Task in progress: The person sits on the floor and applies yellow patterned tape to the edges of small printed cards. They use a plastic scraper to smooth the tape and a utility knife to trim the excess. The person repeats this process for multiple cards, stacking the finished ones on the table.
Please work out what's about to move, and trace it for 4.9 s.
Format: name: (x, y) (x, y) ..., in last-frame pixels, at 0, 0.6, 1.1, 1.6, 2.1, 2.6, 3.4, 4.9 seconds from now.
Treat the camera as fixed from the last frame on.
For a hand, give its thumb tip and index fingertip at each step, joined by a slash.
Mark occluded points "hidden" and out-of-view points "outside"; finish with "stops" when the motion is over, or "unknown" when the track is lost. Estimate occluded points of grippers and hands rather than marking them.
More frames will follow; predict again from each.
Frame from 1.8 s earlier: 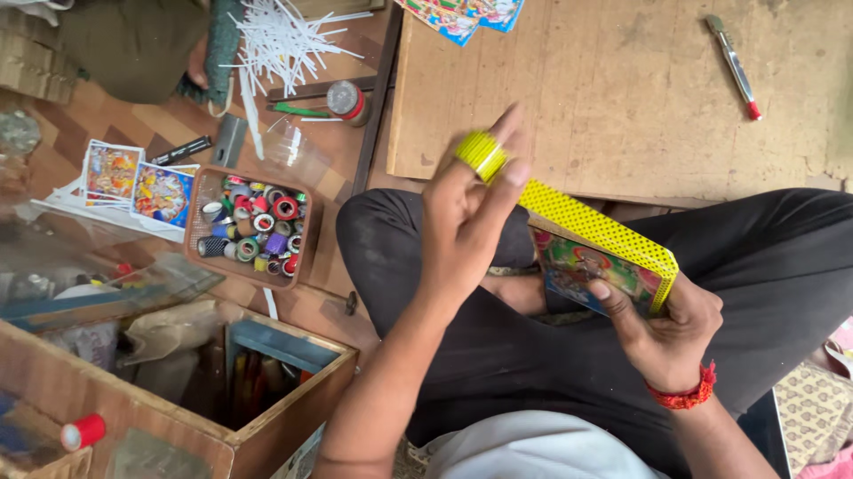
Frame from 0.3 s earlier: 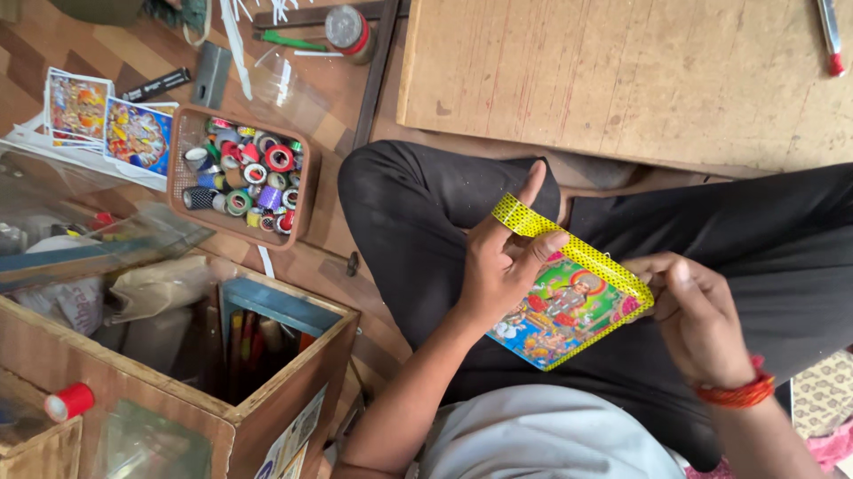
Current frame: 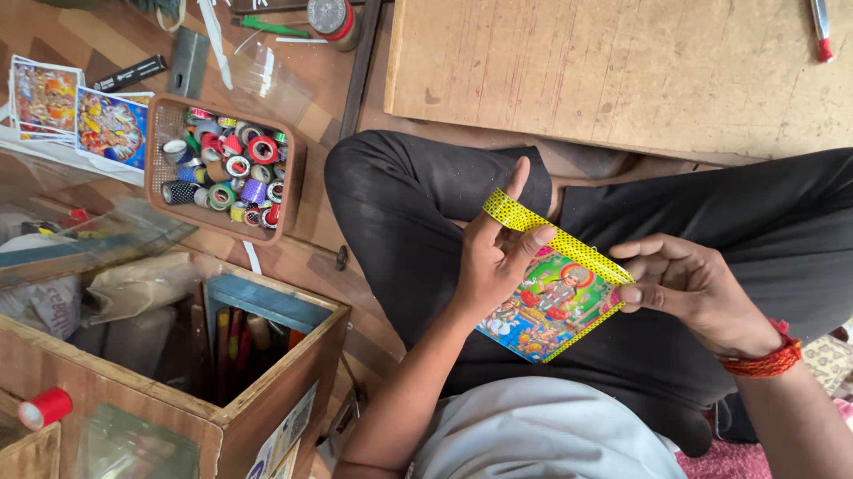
colorful picture card with yellow taped edges: (550, 295) (550, 305) (633, 155) (608, 79) (621, 90) (618, 87) (602, 98) (583, 101)
yellow dotted tape roll: (504, 209) (502, 210) (509, 90) (504, 28) (504, 32) (495, 53) (486, 67) (479, 66)
clear shard-shaped scraper: hidden hidden hidden hidden hidden hidden (799, 92) (732, 35)
left hand: (548, 229)/(520, 161) (546, 233)/(521, 167) (604, 143)/(512, 23) (585, 38)/outside (585, 41)/outside (580, 49)/outside (567, 68)/(488, 8) (556, 69)/(486, 12)
right hand: (631, 289)/(618, 252) (552, 256)/(544, 215) (658, 168)/(749, 95) (628, 99)/(610, 50) (690, 133)/(671, 89) outside (828, 84)/(828, 7) (630, 62)/(650, 71)

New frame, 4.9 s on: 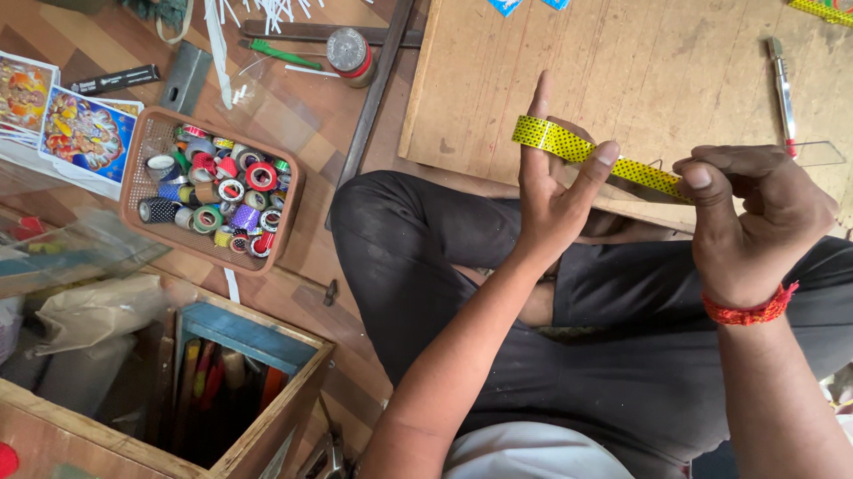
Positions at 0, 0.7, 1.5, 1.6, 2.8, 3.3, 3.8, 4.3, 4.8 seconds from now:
colorful picture card with yellow taped edges: (632, 181) (628, 177) (627, 181) (623, 173) (642, 170) (666, 176) (631, 177) (615, 177) (652, 181)
clear shard-shaped scraper: (786, 156) (769, 158) (755, 157) (759, 147) (762, 132) stops
left hand: (613, 150)/(545, 85) (613, 150)/(543, 82) (610, 149)/(541, 82) (612, 147)/(541, 81) (629, 141)/(557, 70) (640, 144)/(550, 72) (624, 153)/(541, 89) (615, 172)/(532, 94) (629, 171)/(541, 90)
right hand: (687, 158)/(700, 167) (677, 164)/(696, 171) (704, 151)/(715, 158) (681, 163)/(692, 174) (667, 187)/(686, 167) (701, 206)/(722, 182) (636, 179)/(649, 155) (634, 187)/(601, 141) (669, 185)/(719, 152)

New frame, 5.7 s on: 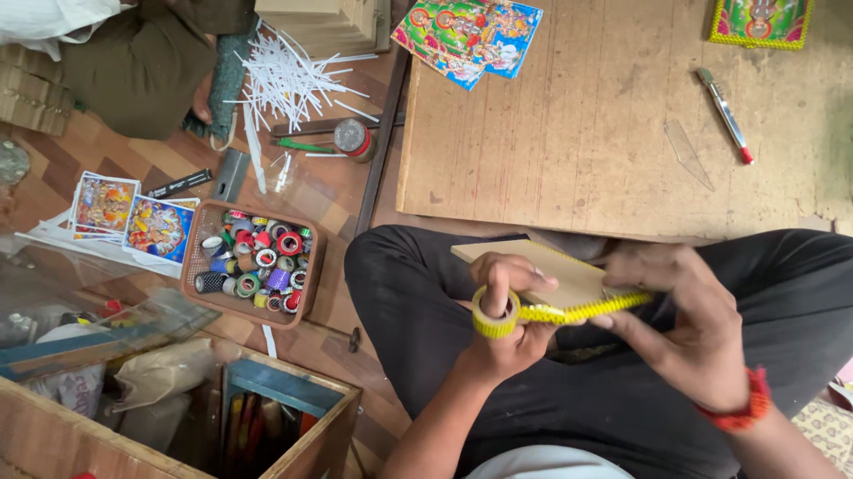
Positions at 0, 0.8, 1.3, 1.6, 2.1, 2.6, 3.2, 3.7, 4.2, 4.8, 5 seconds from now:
colorful picture card with yellow taped edges: (560, 279) (567, 297) (564, 297) (560, 292) (574, 271) (546, 246) (548, 250) stops
yellow dotted tape roll: (494, 314) (471, 328) (468, 319) (472, 317) (537, 246) (455, 187) (460, 198) (461, 199) (473, 199) stops
left hand: (573, 315)/(505, 267) (561, 343)/(459, 275) (558, 340)/(452, 265) (561, 338)/(458, 262) (584, 282)/(555, 197) (475, 187)/(454, 160) (497, 208)/(462, 173) (500, 207)/(464, 172) (509, 205)/(471, 170) (507, 200)/(469, 165) (491, 197)/(471, 165)
right hand: (600, 316)/(624, 278) (614, 335)/(642, 323) (600, 342)/(622, 317) (599, 344)/(601, 318) (574, 295)/(590, 269) (588, 269)/(589, 250) (586, 270)/(586, 247) (586, 273)/(587, 254) (624, 238)/(617, 235) (563, 237)/(546, 205) (507, 215)/(509, 194)

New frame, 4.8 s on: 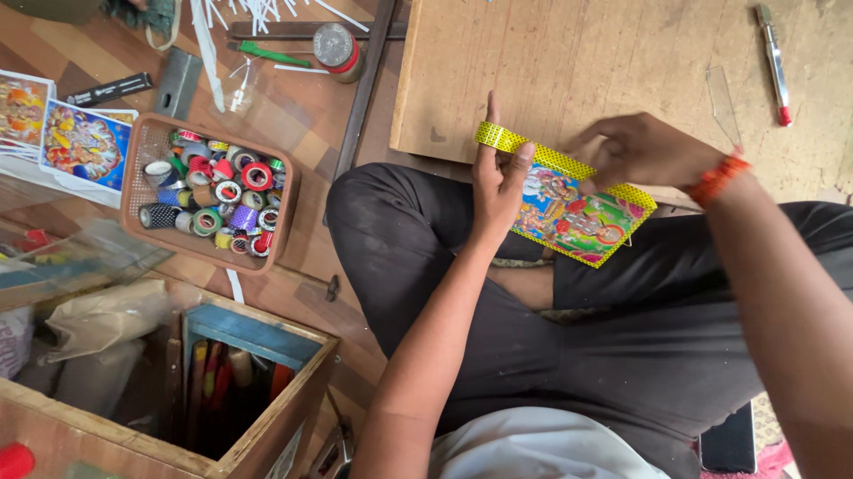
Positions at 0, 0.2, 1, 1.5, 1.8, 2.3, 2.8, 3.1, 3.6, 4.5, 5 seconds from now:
colorful picture card with yellow taped edges: (576, 208) (572, 211) (575, 120) (610, 133) (595, 132) (585, 133) (585, 131) (591, 144) (603, 209) (596, 219) (600, 219)
yellow dotted tape roll: (492, 134) (490, 135) (471, 103) (469, 103) (466, 107) (472, 111) (464, 115) (469, 118) (650, 183) (530, 140) (538, 144)
left hand: (532, 146)/(489, 97) (514, 140)/(490, 98) (538, 106)/(469, 61) (529, 97)/(465, 59) (526, 101)/(460, 71) (494, 106)/(468, 73) (525, 112)/(459, 81) (531, 110)/(459, 74) (689, 225)/(684, 137) (578, 162)/(540, 101) (585, 162)/(547, 103)
right hand: (588, 194)/(569, 154) (526, 163)/(529, 139) (576, 117)/(592, 109) (550, 158)/(566, 95) (619, 176)/(655, 115) (529, 130)/(524, 105) (612, 146)/(611, 120) (656, 168)/(666, 157) (595, 253)/(605, 231) (607, 235)/(613, 211) (666, 201)/(655, 199)

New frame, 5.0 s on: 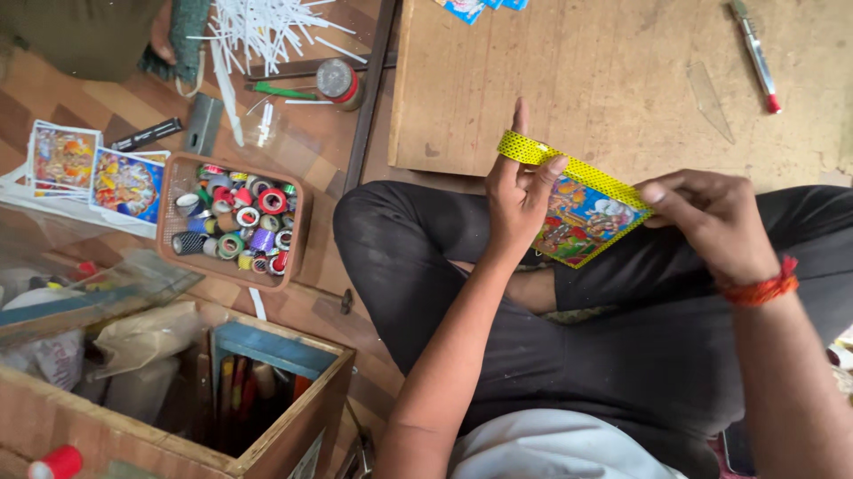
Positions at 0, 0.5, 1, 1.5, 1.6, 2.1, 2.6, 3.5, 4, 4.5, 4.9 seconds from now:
colorful picture card with yellow taped edges: (584, 213) (581, 212) (585, 210) (573, 224) (557, 222) (576, 227) (573, 240) (559, 254) (560, 250) (563, 240) (570, 233)
yellow dotted tape roll: (516, 146) (510, 151) (513, 149) (497, 158) (495, 158) (490, 163) (480, 188) (474, 208) (471, 226) (505, 196) (507, 188)
clear shard-shaped scraper: (709, 101) (709, 101) (709, 101) (709, 101) (709, 101) (705, 112) (700, 123) (552, 157) (598, 118) (660, 100) (660, 100)
left hand: (561, 160)/(521, 108) (556, 159)/(510, 111) (544, 162)/(510, 113) (550, 170)/(499, 122) (549, 167)/(498, 121) (549, 174)/(495, 127) (540, 204)/(486, 156) (546, 245)/(454, 177) (542, 240)/(445, 192) (551, 218)/(496, 156) (556, 222)/(492, 148)
right hand: (647, 191)/(639, 191) (625, 216)/(606, 163) (597, 177)/(600, 178) (585, 198)/(587, 171) (563, 227)/(562, 178) (636, 255)/(635, 206) (705, 124)/(717, 83) (526, 205)/(531, 180) (587, 151)/(595, 118) (571, 241)/(570, 211) (561, 238)/(554, 207)

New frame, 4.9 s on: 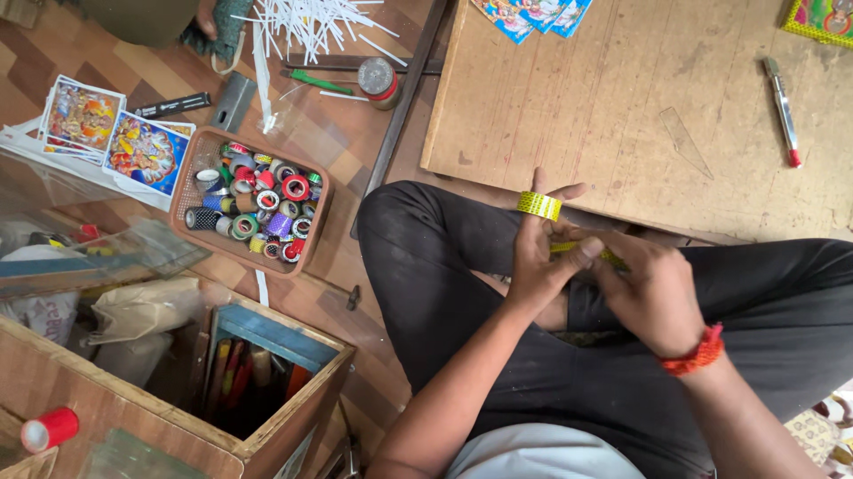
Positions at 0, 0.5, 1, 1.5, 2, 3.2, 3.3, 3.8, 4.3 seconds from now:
colorful picture card with yellow taped edges: (602, 255) (616, 261) (594, 257) (724, 107) outside hidden hidden hidden hidden
yellow dotted tape roll: (538, 205) (523, 212) (500, 198) (455, 139) (467, 117) (471, 93) stops
left hand: (594, 242)/(535, 164) (598, 242)/(521, 174) (552, 214)/(502, 167) (498, 151)/(473, 129) (500, 136)/(484, 91) outside outside/(835, 210) (721, 118)/(691, 86) outside
right hand: (593, 259)/(590, 228) (642, 281)/(638, 250) (625, 276)/(635, 263) (815, 114)/(797, 114) outside (696, 130)/(703, 112) (698, 126)/(702, 106) (737, 111)/(725, 100) (709, 112)/(726, 92)

